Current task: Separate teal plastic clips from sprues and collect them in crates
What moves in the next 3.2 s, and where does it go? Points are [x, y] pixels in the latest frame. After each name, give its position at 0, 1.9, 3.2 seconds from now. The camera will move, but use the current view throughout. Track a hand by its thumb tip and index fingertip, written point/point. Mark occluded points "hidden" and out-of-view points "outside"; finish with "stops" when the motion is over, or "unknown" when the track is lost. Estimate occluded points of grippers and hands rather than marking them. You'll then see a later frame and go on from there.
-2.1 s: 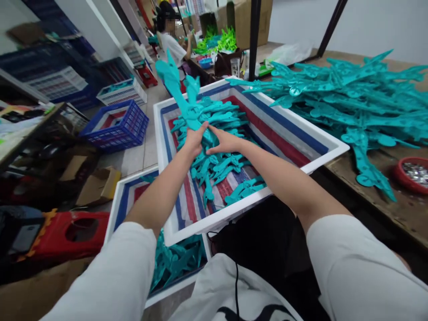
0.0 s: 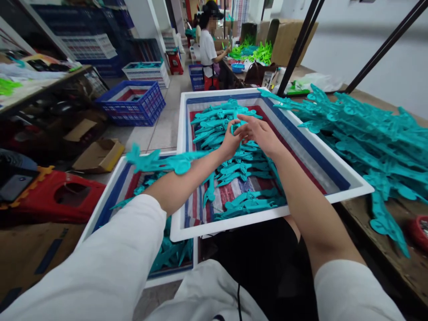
teal hinged plastic piece: hidden [256, 174] [248, 104]
left hand: [248, 129]/[241, 121] [267, 164]/[258, 163] [243, 129]/[237, 109]
right hand: [243, 116]/[233, 117] [265, 123]/[258, 122] [280, 94]/[264, 103]

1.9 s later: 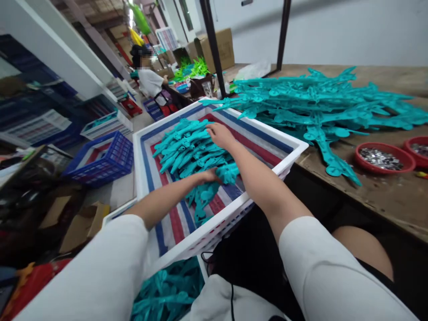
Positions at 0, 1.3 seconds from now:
teal hinged plastic piece: [224, 175] [177, 123]
left hand: [228, 162]/[223, 163] [182, 146]/[173, 131]
right hand: [207, 129]/[204, 130] [193, 106]/[194, 115]

